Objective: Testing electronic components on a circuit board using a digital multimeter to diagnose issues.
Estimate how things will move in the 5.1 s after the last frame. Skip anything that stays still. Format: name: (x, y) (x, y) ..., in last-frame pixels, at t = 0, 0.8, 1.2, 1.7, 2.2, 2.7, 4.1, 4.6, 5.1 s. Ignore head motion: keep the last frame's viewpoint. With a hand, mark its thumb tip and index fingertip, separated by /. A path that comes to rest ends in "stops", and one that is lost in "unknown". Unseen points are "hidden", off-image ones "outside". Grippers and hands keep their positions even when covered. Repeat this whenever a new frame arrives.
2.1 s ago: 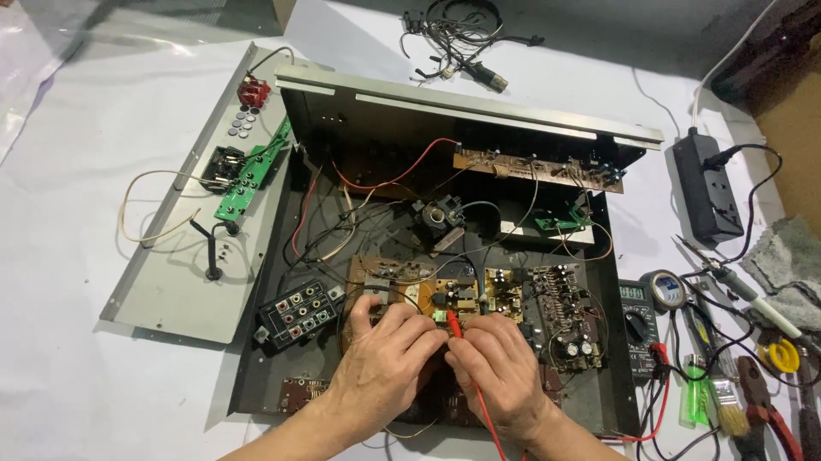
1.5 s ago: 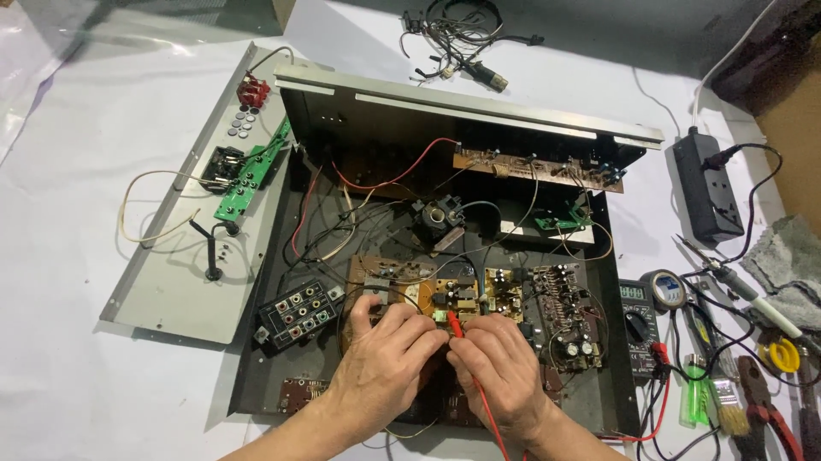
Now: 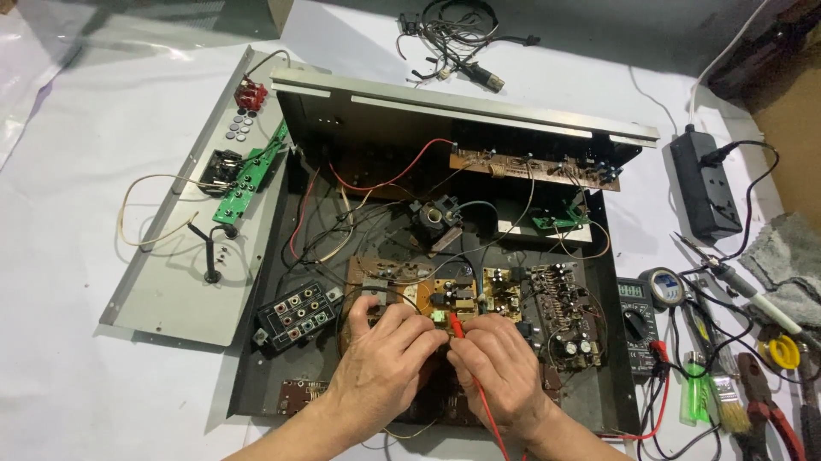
left hand: (422, 348)/(441, 339) (422, 354)/(441, 339) (422, 352)/(441, 339) (423, 351)/(441, 340) (430, 351)/(440, 339) (427, 348)/(439, 341) (418, 367)/(438, 341) stops
right hand: (452, 358)/(455, 343) (458, 357)/(457, 344) (456, 358)/(456, 345) (450, 354)/(454, 344) (450, 352)/(452, 342) (454, 356)/(455, 341) (468, 344)/(461, 334) stops

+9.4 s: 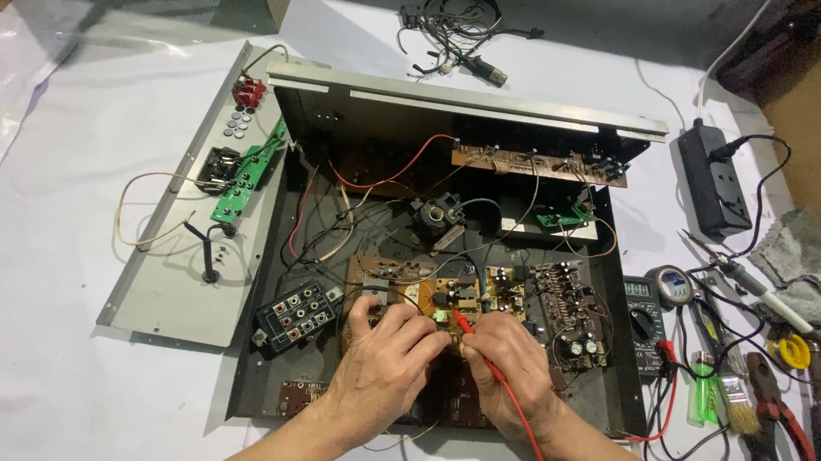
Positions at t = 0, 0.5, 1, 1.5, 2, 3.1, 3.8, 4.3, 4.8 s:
right hand: (470, 353)/(466, 340) (457, 354)/(459, 343) (451, 353)/(455, 343) (458, 359)/(457, 342) (459, 361)/(457, 345) (459, 350)/(460, 335) (461, 345)/(462, 333) stops

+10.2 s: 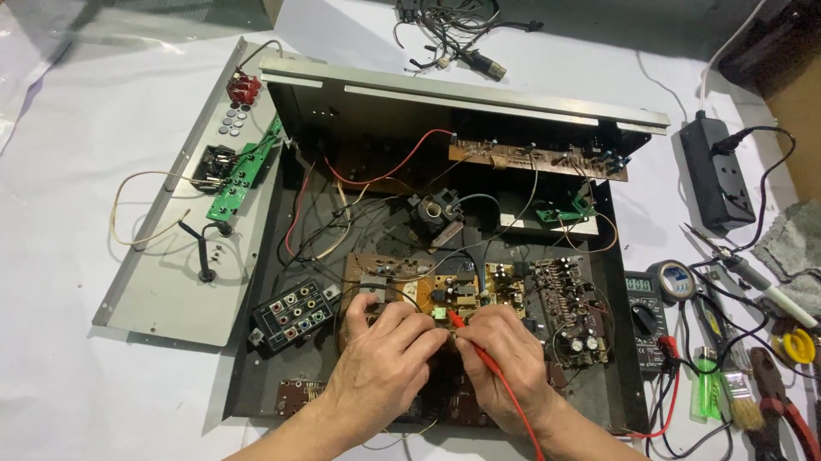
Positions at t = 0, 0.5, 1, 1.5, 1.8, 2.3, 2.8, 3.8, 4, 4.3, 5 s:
left hand: (417, 362)/(441, 337) (419, 364)/(442, 336) (418, 363)/(442, 337) (419, 364)/(442, 335) (419, 364)/(442, 334) (419, 362)/(441, 337) (416, 358)/(437, 339) (423, 357)/(426, 335) stops
right hand: (460, 344)/(460, 340) (464, 343)/(461, 341) (464, 343)/(461, 339) (464, 343)/(461, 339) (463, 345)/(459, 339) (462, 343)/(459, 332) (462, 346)/(456, 329) (468, 349)/(459, 344) (467, 356)/(459, 351) (468, 363)/(458, 353) (469, 363)/(456, 349)

